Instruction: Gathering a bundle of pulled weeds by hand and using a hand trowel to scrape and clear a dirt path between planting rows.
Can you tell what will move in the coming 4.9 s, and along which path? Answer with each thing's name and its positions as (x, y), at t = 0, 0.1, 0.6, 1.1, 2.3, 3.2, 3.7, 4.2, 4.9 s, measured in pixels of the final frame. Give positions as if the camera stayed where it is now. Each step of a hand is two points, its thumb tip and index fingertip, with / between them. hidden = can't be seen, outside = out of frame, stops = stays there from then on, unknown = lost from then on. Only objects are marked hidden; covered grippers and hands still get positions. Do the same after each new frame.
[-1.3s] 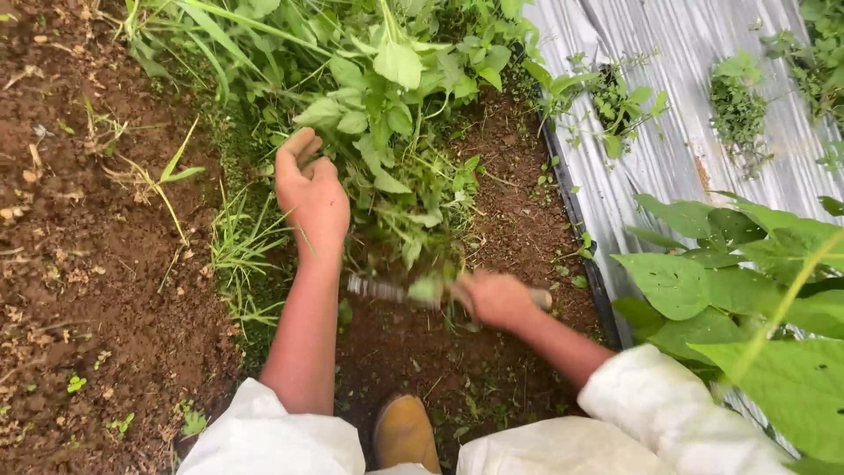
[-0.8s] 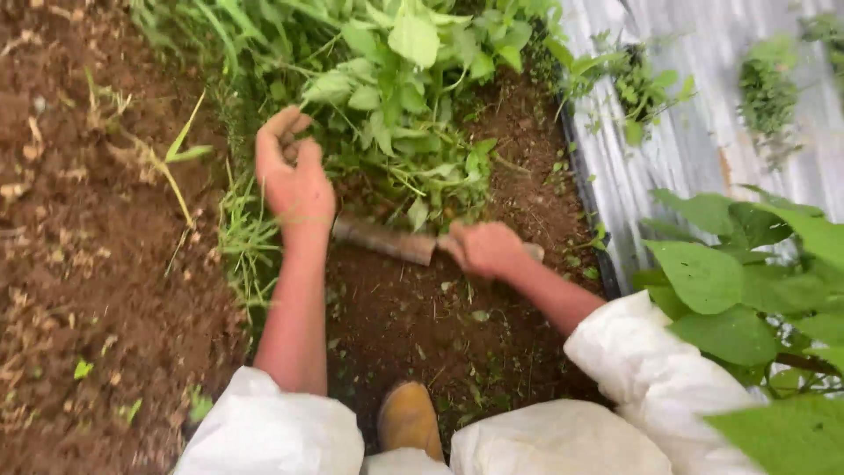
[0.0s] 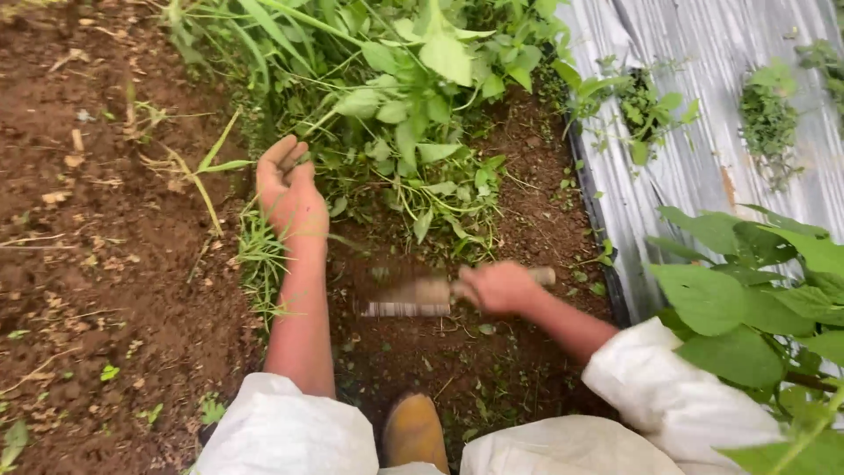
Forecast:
hand trowel with wooden handle: (433, 293) (435, 271) (440, 204) (530, 235) (695, 12) (662, 53) (558, 102) (525, 138) (533, 119)
bundle of leafy green weeds: (396, 106) (395, 109) (401, 83) (401, 83) (401, 83) (404, 78) (396, 109) (399, 97) (391, 107)
left hand: (309, 168)/(295, 143) (309, 168)/(297, 143) (290, 162)/(288, 149) (280, 163)/(293, 153) (332, 182)/(332, 176) (426, 151)/(370, 149) (402, 152)/(353, 149) (413, 158)/(369, 153) (393, 180)/(355, 173)
right hand: (457, 300)/(471, 293) (456, 272)/(472, 267) (460, 220)/(481, 226) (552, 248)/(572, 251) (729, 72)/(740, 76) (658, 131)/(675, 111) (539, 150)/(549, 142) (523, 163)/(525, 156) (525, 156)/(527, 154)

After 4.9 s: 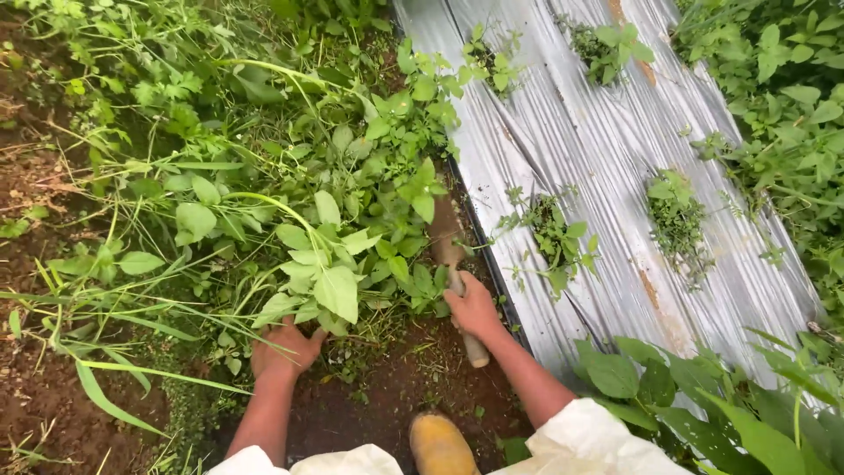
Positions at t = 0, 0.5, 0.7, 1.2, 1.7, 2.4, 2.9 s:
hand trowel with wooden handle: (450, 253) (477, 206) (449, 217) (442, 244) (462, 218) (457, 256) (442, 226)
right hand: (446, 292)/(449, 285) (444, 257)/(455, 244) (447, 265)/(448, 265) (438, 280)/(448, 262) (442, 271)/(449, 261) (443, 315)/(452, 301) (430, 278)/(452, 261)

